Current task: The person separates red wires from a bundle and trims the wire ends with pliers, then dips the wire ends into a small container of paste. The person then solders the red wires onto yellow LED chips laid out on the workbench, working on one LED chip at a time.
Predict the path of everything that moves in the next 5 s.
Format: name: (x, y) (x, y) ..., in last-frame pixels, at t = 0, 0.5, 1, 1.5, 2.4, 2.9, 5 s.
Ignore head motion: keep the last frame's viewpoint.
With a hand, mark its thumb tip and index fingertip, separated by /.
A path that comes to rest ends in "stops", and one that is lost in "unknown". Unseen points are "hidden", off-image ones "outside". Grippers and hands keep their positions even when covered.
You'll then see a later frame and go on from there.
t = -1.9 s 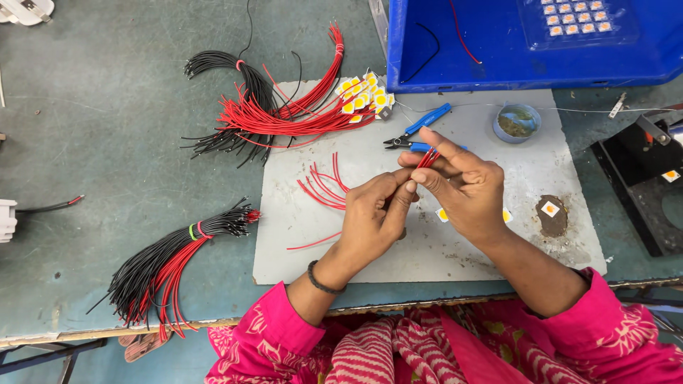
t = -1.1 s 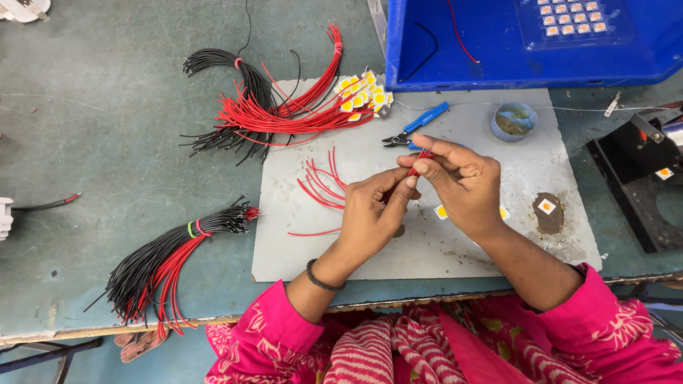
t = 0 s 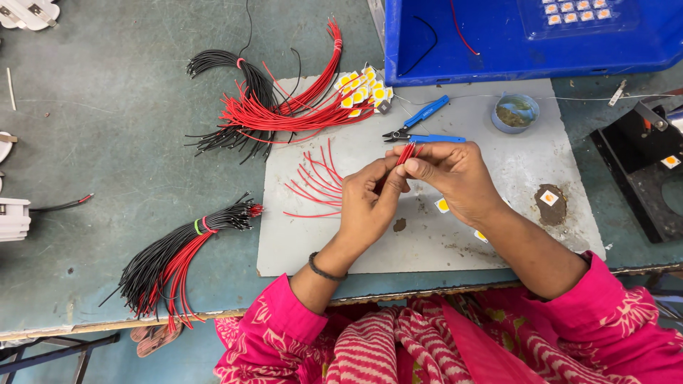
left hand: (403, 168)/(407, 163) (399, 169)/(408, 163) (402, 171)/(408, 168) (414, 181)/(417, 178) (403, 168)/(410, 163) (408, 171)/(406, 164) unknown
right hand: (409, 164)/(398, 151) (413, 160)/(400, 152) (412, 159)/(401, 151) (418, 163)/(412, 146) (413, 160)/(397, 150) (414, 162)/(405, 153) unknown

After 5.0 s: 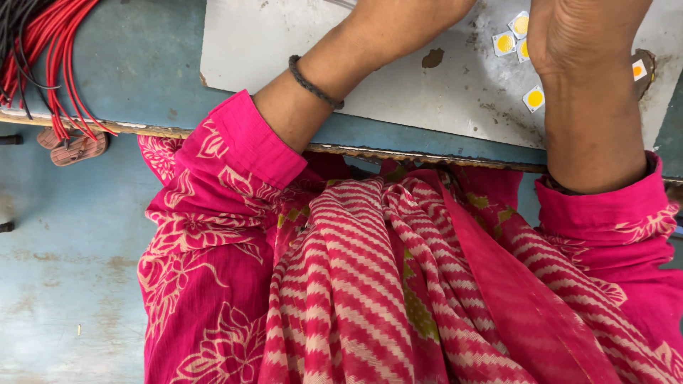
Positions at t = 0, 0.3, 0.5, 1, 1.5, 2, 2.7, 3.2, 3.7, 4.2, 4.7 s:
bunch of loose red wires: hidden hidden hidden hidden (593, 103) (578, 262) (546, 254) (534, 240) (469, 210) (471, 173) (468, 151)

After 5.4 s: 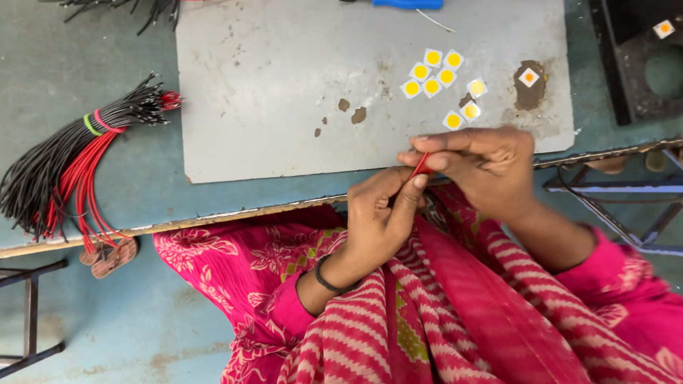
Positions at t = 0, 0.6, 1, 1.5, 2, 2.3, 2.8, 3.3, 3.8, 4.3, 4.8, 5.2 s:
bunch of loose red wires: (408, 187) (217, 216) (315, 197) (350, 202) (352, 204) (352, 204) (350, 202) (349, 192) (341, 192) (338, 194) stops
small blue paste container: outside outside (458, 98) (427, 146) (420, 154) (416, 157) (429, 142) (428, 140) (422, 144) (416, 147) stops
left hand: (420, 178)/(423, 175) (231, 196)/(230, 190) (345, 187)/(347, 184) (388, 179)/(377, 202) (387, 181)/(375, 200) (382, 180)/(371, 199) (383, 179)/(372, 197) (375, 172)/(374, 182) (364, 178)/(361, 188) (360, 180)/(356, 191) (365, 180)/(352, 193) (362, 182)/(350, 194)
right hand: (439, 154)/(431, 140) (503, 2)/outside (449, 126)/(489, 41) (428, 165)/(499, 113) (426, 162)/(484, 135) (422, 164)/(478, 145) (432, 154)/(492, 125) (431, 155)/(489, 119) (425, 163)/(469, 121) (418, 166)/(467, 129) (419, 166)/(468, 128) (416, 168)/(460, 126)

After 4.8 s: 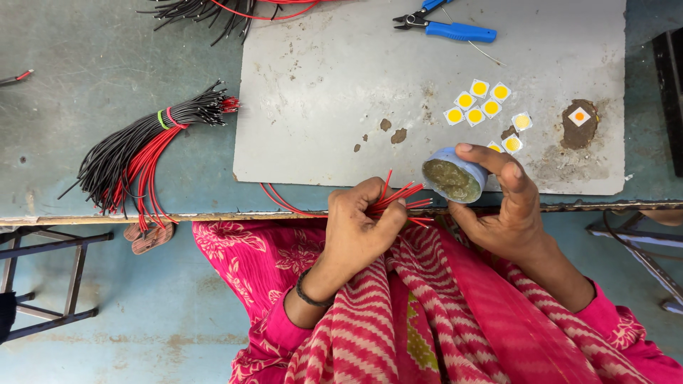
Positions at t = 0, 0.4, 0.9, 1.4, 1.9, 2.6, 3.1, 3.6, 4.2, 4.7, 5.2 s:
small blue paste container: (455, 176) (450, 178) (447, 182) (444, 183) (451, 180) (458, 177) (450, 179) (446, 183) (441, 186) (440, 188) (453, 177)
left hand: (397, 202)/(382, 212) (394, 203)/(381, 213) (402, 198)/(389, 207) (404, 198)/(391, 207) (405, 196)/(399, 197) (409, 198)/(397, 202) stops
right hand: (452, 194)/(512, 166) (449, 196)/(504, 163) (443, 202)/(509, 171) (441, 202)/(501, 172) (447, 198)/(510, 163) (452, 196)/(527, 166) (447, 199)/(519, 168) (441, 200)/(514, 172) (439, 203)/(501, 175) (437, 205)/(498, 180) (448, 197)/(520, 165)

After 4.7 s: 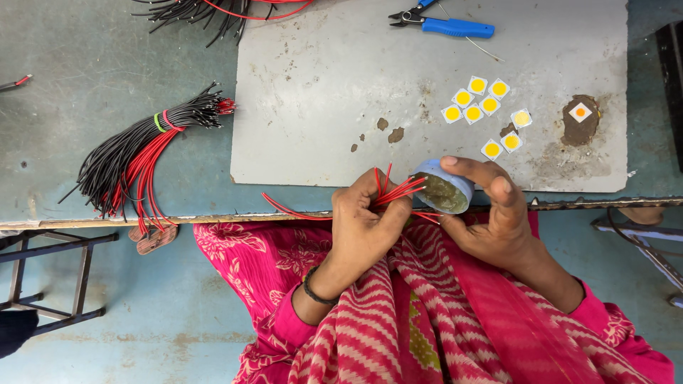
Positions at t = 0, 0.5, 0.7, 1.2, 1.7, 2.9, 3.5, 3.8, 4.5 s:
small blue paste container: (442, 187) (454, 176) (461, 173) (462, 173) (458, 177) (467, 172) (464, 173) stops
left hand: (401, 197)/(395, 201) (405, 189)/(396, 203) (408, 185)/(392, 200) (412, 191)/(386, 207) (419, 192)/(399, 202) (409, 198)/(396, 205) (409, 193)/(398, 203) (412, 193)/(406, 195) (423, 189)/(401, 200)
right hand: (439, 204)/(499, 179) (449, 195)/(521, 163) (456, 194)/(535, 160) (456, 193)/(539, 160) (452, 195)/(531, 165) (459, 193)/(541, 157) (456, 193)/(538, 158) stops

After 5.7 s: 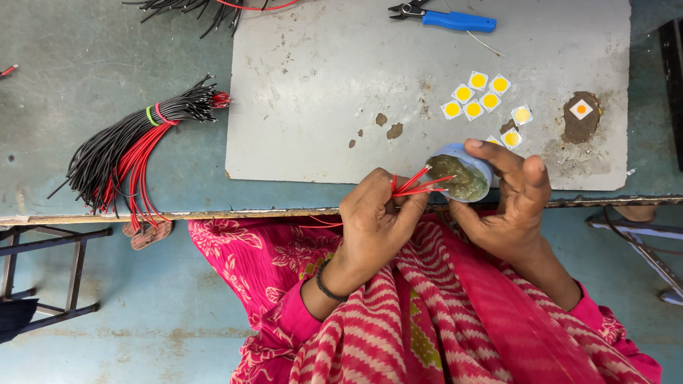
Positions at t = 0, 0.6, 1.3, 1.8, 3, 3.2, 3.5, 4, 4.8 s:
bunch of loose red wires: (385, 197) (381, 194) (380, 198) (382, 200) (160, 100) (265, 126) (302, 139) (325, 114) (346, 116)
small blue paste container: (459, 173) (462, 172) (472, 175) (479, 173) (590, 58) (592, 50) (594, 37) (600, 13) (600, 13)
yellow LED chip: (451, 109) (451, 109) (451, 109) (451, 109) (451, 109) (451, 109) (451, 109) (451, 109) (456, 125)
left hand: (421, 187)/(403, 194) (416, 185)/(404, 188) (413, 188)/(407, 183) (412, 191)/(406, 183) (232, 87)/(226, 91) (341, 102)/(332, 103) (388, 113)/(365, 118) (402, 127)/(392, 126) (418, 159)/(422, 140)
right hand: (451, 194)/(538, 159) (455, 194)/(546, 153) (457, 205)/(560, 123) (465, 200)/(571, 115) (574, 110)/(653, 26) (565, 119)/(606, 50) (568, 114)/(597, 58) (483, 145)/(493, 102) (471, 158)/(481, 107)

